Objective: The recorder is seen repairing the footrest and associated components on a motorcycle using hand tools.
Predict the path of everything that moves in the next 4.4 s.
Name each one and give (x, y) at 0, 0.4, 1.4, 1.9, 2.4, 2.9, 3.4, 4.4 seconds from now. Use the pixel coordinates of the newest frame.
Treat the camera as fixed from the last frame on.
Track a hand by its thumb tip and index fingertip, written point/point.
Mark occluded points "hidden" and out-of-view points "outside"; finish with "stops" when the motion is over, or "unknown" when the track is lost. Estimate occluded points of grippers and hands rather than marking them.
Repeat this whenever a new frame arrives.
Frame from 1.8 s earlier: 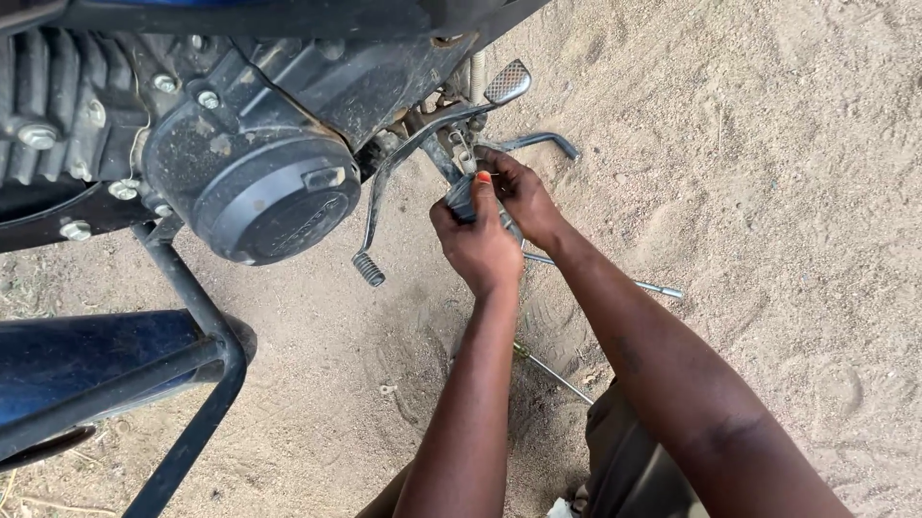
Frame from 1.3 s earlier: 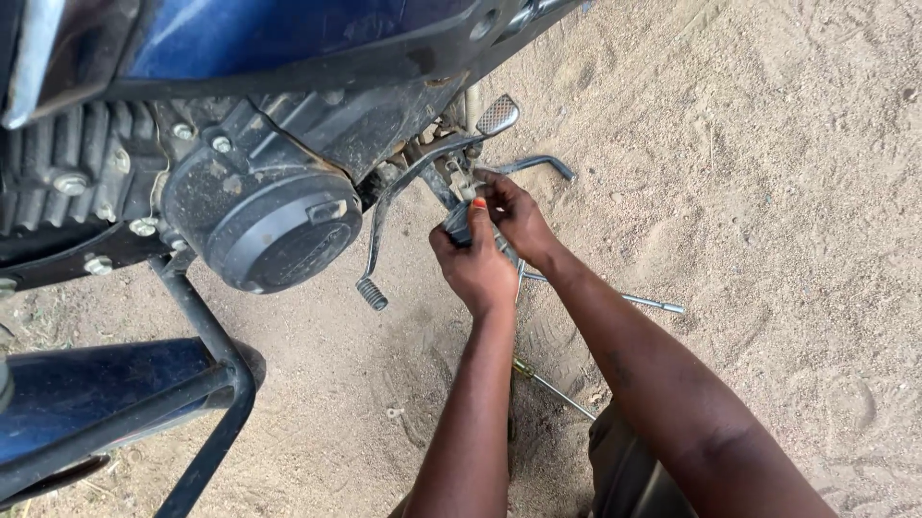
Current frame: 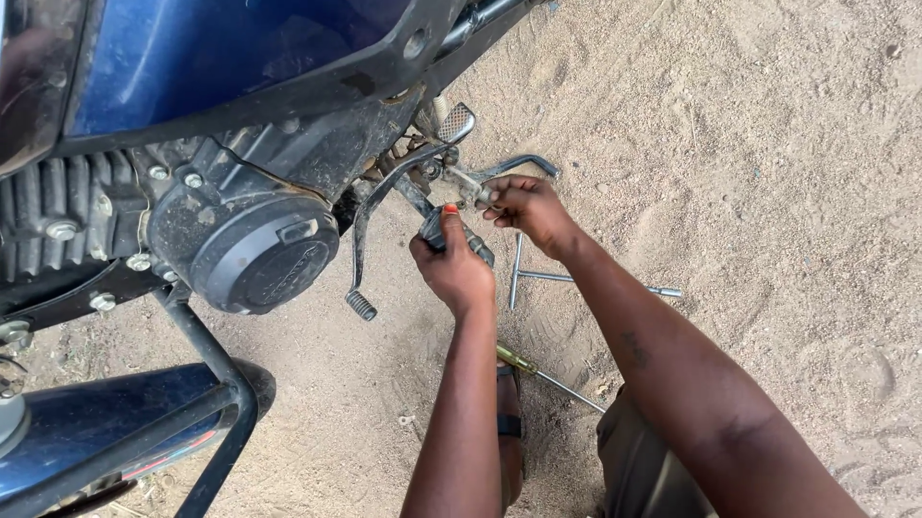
wire spring clip with metal collar: (483, 193) (504, 179) (477, 180) (476, 181) (478, 180) (513, 174) hidden hidden
right hand: (493, 196)/(482, 191) (505, 182)/(499, 173) (489, 176)/(486, 161) (488, 178)/(486, 163) (485, 176)/(491, 149) (514, 171)/(523, 162) (552, 239)/(551, 224) (446, 180)/(457, 163)

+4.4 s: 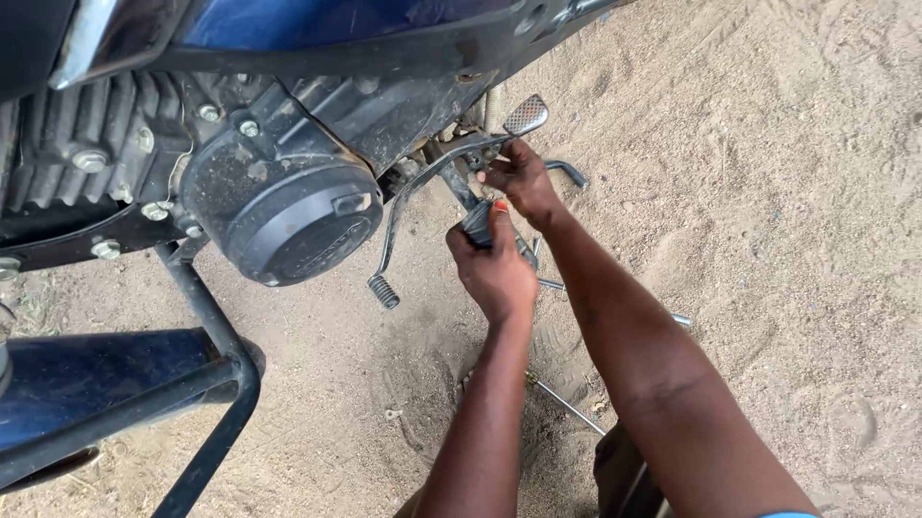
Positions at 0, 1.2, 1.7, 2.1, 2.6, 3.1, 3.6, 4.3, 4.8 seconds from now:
dark pivot fitting with threaded bolt: (488, 155) (516, 169) (519, 166) (505, 161) (497, 164) (490, 158) stops
right hand: (480, 174)/(493, 157) (535, 146)/(522, 164) (532, 141)/(523, 154) (504, 140)/(513, 152) (501, 148)/(505, 150) (496, 152)/(493, 147) (489, 157)/(487, 147) (489, 161)/(495, 146) (490, 160)/(495, 147)

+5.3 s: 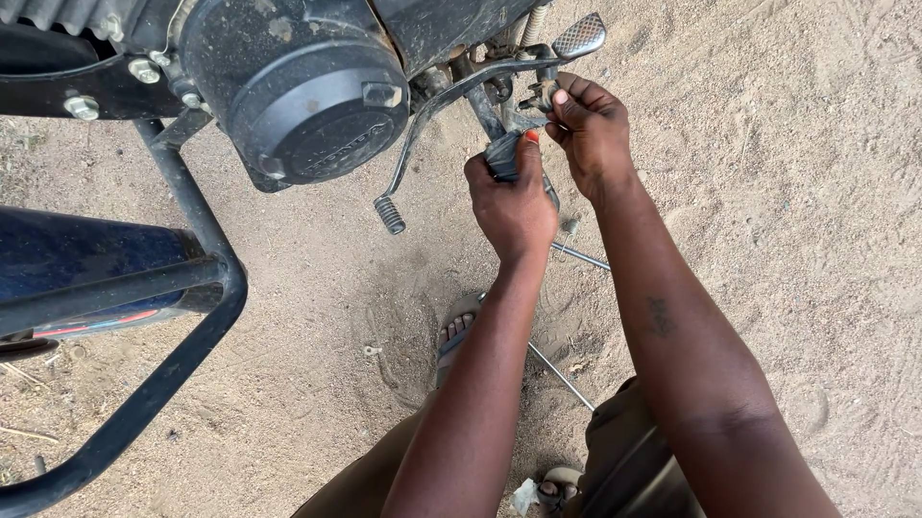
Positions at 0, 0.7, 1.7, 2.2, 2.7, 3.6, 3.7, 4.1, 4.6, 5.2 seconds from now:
dark pivot fitting with threaded bolt: (545, 98) (542, 102) (514, 93) stops
right hand: (558, 94)/(550, 81) (553, 109)/(558, 86) (656, 115)/(663, 90) (677, 172)/(683, 170) (622, 176)/(625, 172) (614, 153)/(611, 150) (619, 154)/(614, 150) (607, 153)/(608, 145) (615, 209)/(610, 188) (540, 282)/(535, 268)

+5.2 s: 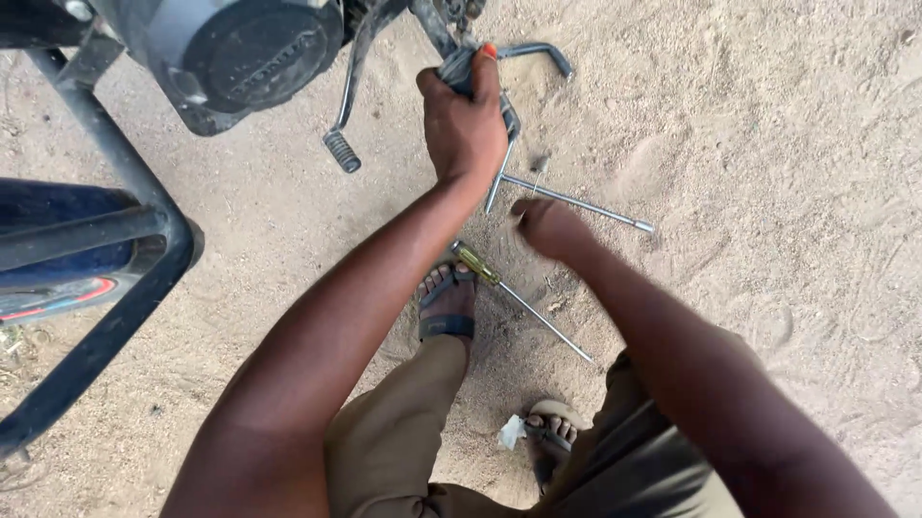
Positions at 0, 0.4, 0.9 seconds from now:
screwdriver with yellow-green handle: (516, 296) (504, 280) (590, 206)
right hand: (518, 222)/(513, 208) (496, 268)/(499, 255) (540, 271)/(545, 245)

